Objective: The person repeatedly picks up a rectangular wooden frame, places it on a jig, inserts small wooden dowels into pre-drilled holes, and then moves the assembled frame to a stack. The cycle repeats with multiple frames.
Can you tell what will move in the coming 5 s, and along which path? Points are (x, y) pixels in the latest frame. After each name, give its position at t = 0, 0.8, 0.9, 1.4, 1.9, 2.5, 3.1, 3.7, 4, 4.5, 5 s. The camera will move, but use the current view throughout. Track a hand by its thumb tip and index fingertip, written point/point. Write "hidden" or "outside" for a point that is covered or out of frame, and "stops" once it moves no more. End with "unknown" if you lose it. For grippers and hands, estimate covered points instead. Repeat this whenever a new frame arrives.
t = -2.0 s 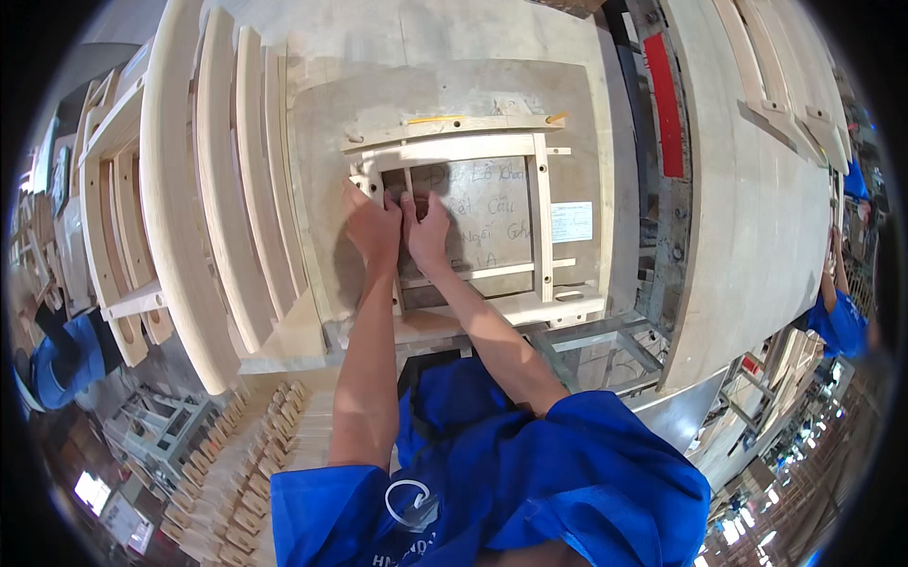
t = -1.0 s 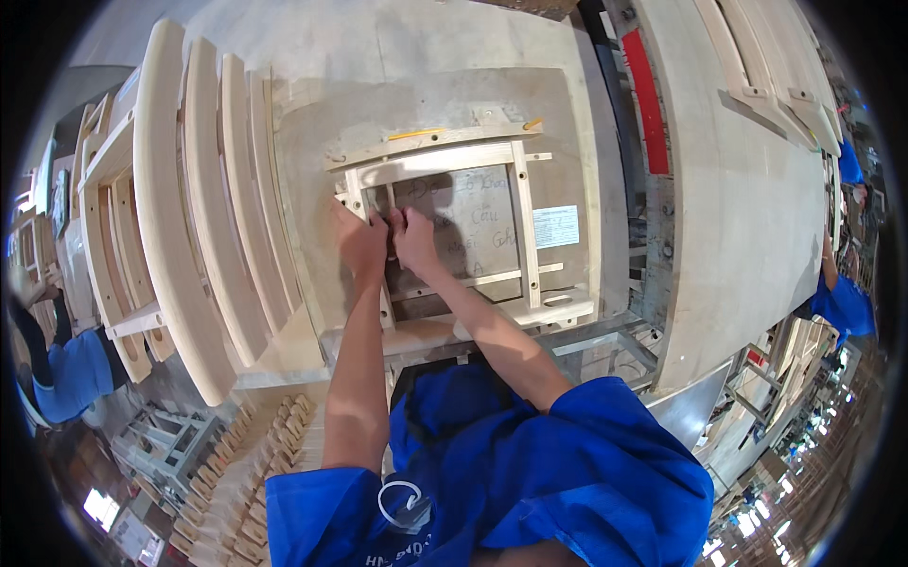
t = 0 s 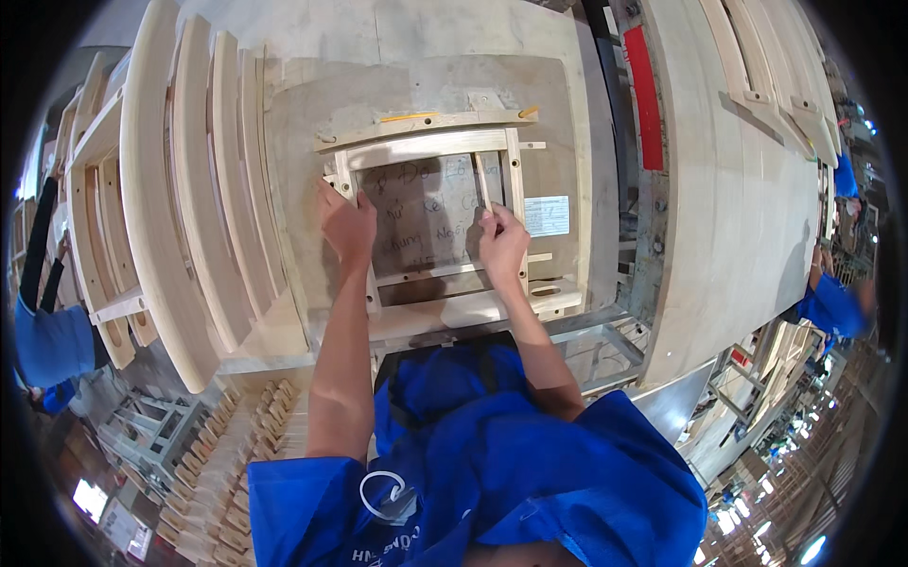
rectangular wooden frame: (437, 227) (437, 227) (437, 227) (437, 227) (437, 227) (437, 227) (413, 276) (138, 243) (135, 217) (154, 197) (166, 179)
thin wooden stick: (482, 186) (480, 175) (481, 173) (482, 174) (438, 151) (447, 77) (440, 88) (428, 106) stops
left hand: (360, 194)/(320, 181) (362, 191)/(322, 177) (363, 191)/(322, 177) (366, 192)/(325, 178) (363, 188)/(323, 176) (434, 240)/(412, 212) (432, 341)/(428, 325) (87, 265)/(89, 250) (83, 230)/(83, 213) (111, 237)/(104, 214) (105, 232)/(84, 209)
right hand: (489, 212)/(489, 205) (479, 186)/(478, 193) (482, 184)/(479, 187) (488, 185)/(479, 197) (451, 172)/(450, 189) (447, 76)/(436, 80) (472, 164)/(503, 126) (191, 242)/(216, 210) (159, 212)/(194, 183) (168, 182)/(200, 159) (162, 176)/(194, 154)

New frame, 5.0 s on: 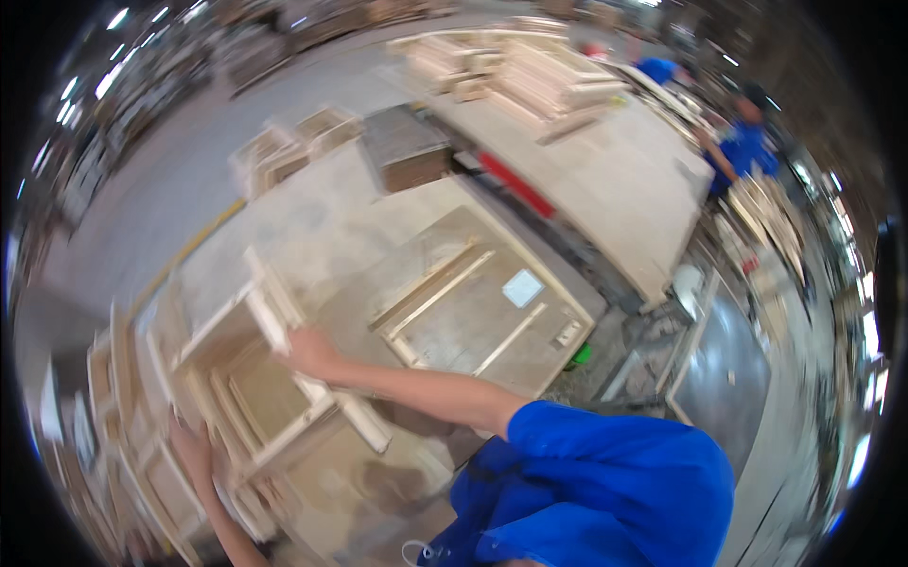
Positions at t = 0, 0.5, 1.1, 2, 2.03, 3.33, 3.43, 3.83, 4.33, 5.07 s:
left hand: (205, 429)/(176, 408) (302, 432)/(286, 406) (397, 358)/(377, 338) (624, 290)/(630, 266) (625, 290)/(631, 267) (634, 291)/(633, 283) stops
right hand: (272, 358)/(289, 344) (360, 376)/(367, 373) (600, 398)/(603, 402) (653, 407)/(645, 413) (654, 407)/(644, 412) (654, 413)/(646, 419) stops

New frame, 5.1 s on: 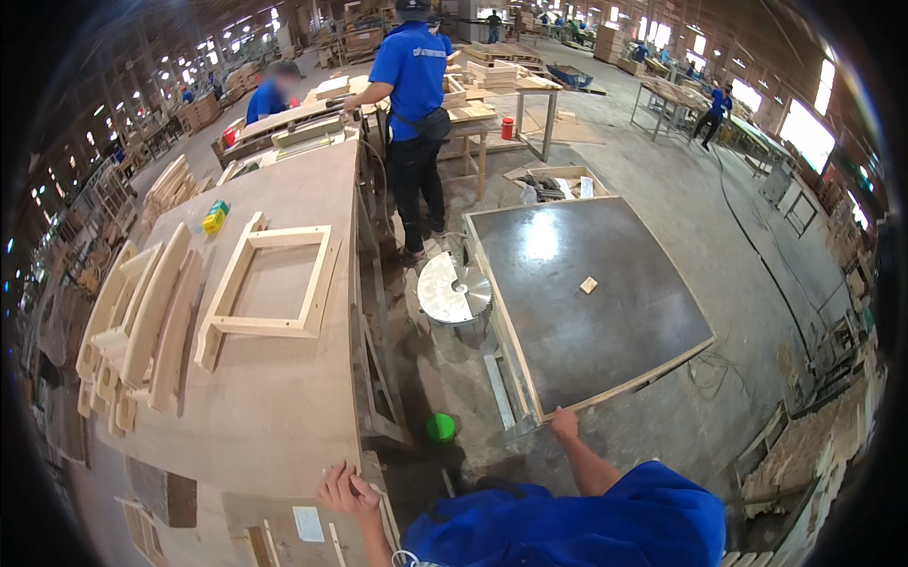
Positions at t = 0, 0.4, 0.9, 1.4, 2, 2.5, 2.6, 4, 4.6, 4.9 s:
rectangular wooden frame: (272, 282) (272, 282) (266, 290) (409, 348) (587, 356) (623, 359) (622, 353) (623, 343) stops
left hand: (355, 476)/(351, 469) (353, 476)/(345, 466) (359, 464)/(338, 452) (338, 434)/(338, 396) (575, 429)/(570, 414) (625, 418)/(623, 409) (623, 414)/(621, 406) (585, 341)/(554, 329) (573, 300)/(557, 290) (589, 295)/(587, 288)
right hand: (552, 409)/(557, 415) (341, 338)/(351, 315) (278, 340)/(284, 325) (492, 363)/(487, 348) (617, 329)/(615, 330) (637, 337)/(633, 339) (637, 335)/(633, 337) (658, 362)/(656, 343) (647, 361)/(654, 356) (649, 361)/(654, 360)

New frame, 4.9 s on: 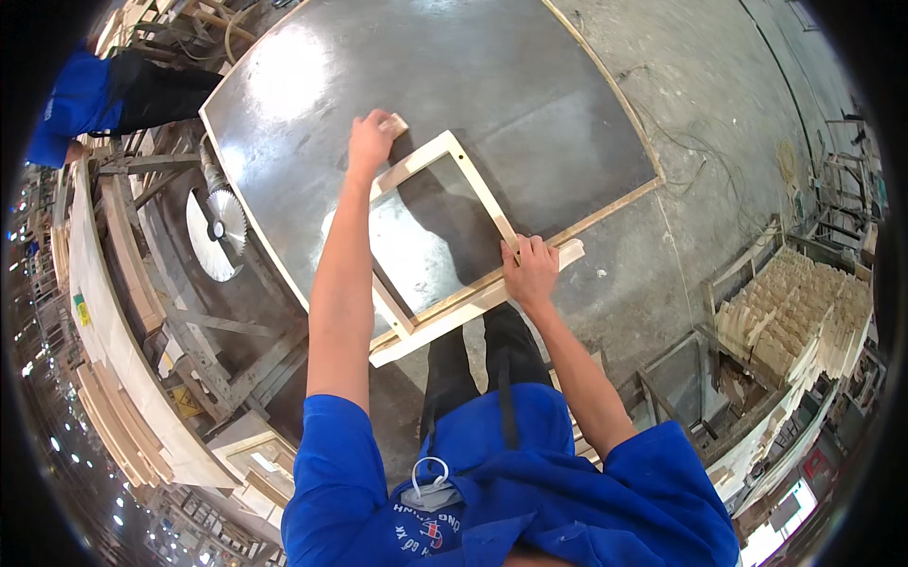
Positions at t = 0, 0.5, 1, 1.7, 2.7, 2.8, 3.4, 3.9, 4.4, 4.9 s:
small wooden block: (393, 126) (499, 77) stops
left hand: (391, 128)/(387, 114) (380, 141)/(369, 138) (325, 191)/(309, 194) (359, 161)/(345, 159) (362, 225)/(333, 202) (367, 235)/(330, 216) (375, 237)/(332, 221) (382, 276)/(323, 267) (408, 294)/(358, 280) (467, 259)/(435, 227)
right hand: (505, 246)/(518, 240) (503, 246)/(516, 241) (505, 251)/(519, 243) (502, 253)/(514, 247) (501, 245)/(514, 241) (501, 238)/(517, 226) (473, 189)/(470, 150) (456, 170)/(457, 130) (453, 175)/(454, 134) (511, 249)/(517, 226)

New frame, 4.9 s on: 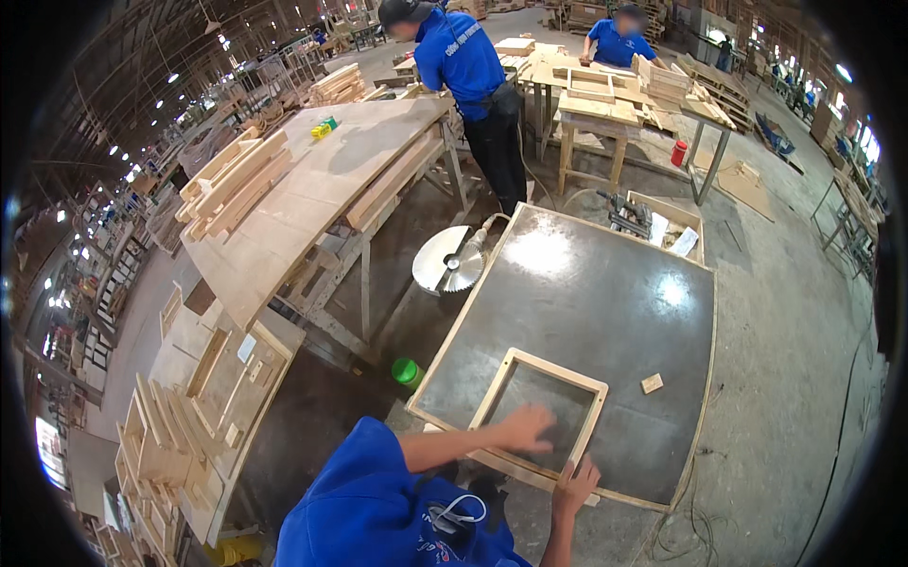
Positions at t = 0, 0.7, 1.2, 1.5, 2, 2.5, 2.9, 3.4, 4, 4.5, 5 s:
thin wooden stick: hidden hidden (178, 355) (178, 355) (178, 355) (178, 355) (178, 355) (207, 391) (225, 396) (222, 395) (231, 367)
rectangular wooden frame: (539, 420) (456, 436) (229, 400) (215, 389) (222, 396) (220, 396) (200, 390) stops
left hand: (541, 447)/(546, 416) (473, 492)/(470, 461) (168, 418)/(181, 396) (209, 470)/(214, 466) (223, 476)/(224, 475) (224, 471)/(226, 476) (210, 403)/(203, 412) stops
right hand: (565, 466)/(579, 459) (474, 479)/(467, 475) (310, 409)/(321, 402) (235, 375)/(242, 370) (243, 376)/(249, 371) (241, 373)/(248, 367) (197, 345)/(200, 361) (204, 399)/(211, 403) (222, 403)/(227, 410) (217, 401)/(220, 405) (229, 376)/(233, 379)

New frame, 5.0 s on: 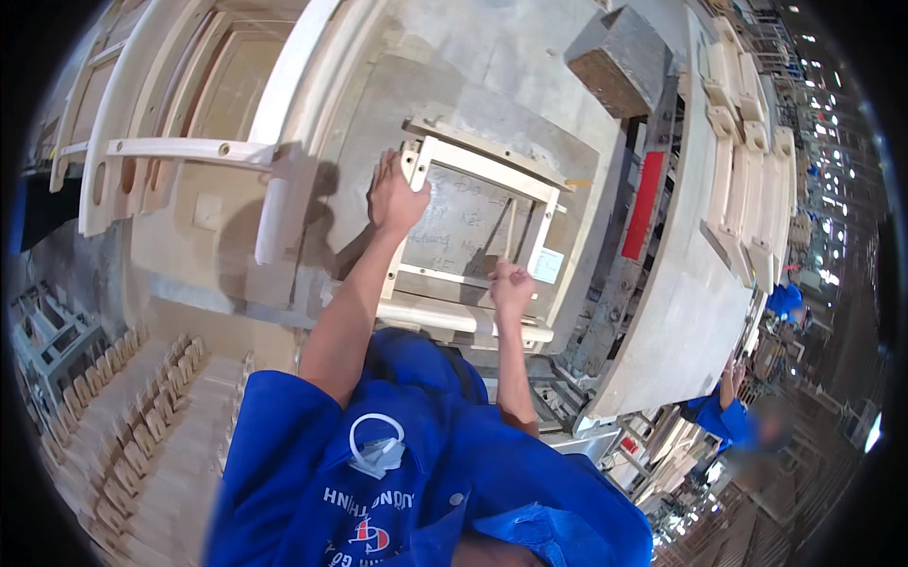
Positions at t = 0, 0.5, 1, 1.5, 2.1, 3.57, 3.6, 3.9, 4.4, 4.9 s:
thin wooden stick: (509, 231) (521, 231) (519, 218) (513, 227) (525, 167) (545, 166) stops
rectangular wooden frame: (472, 235) (472, 235) (472, 235) (472, 235) (465, 238) (205, 43) (208, 41) (201, 53) stops
left hand: (424, 181)/(396, 152) (421, 183)/(395, 153) (421, 182)/(394, 151) (422, 182)/(395, 153) (449, 332)/(445, 298) (333, 32)/(319, 30) (333, 31)/(319, 30) (338, 30)/(327, 28) (339, 26)/(329, 27) outside
right hand: (500, 259)/(497, 273) (516, 258)/(513, 270) (509, 236)/(509, 240) (501, 255)/(495, 266) (550, 176)/(549, 175) (591, 345)/(584, 335) (589, 346)/(582, 336) (580, 344)/(575, 334) (569, 342)/(566, 331) (559, 341)/(559, 329)

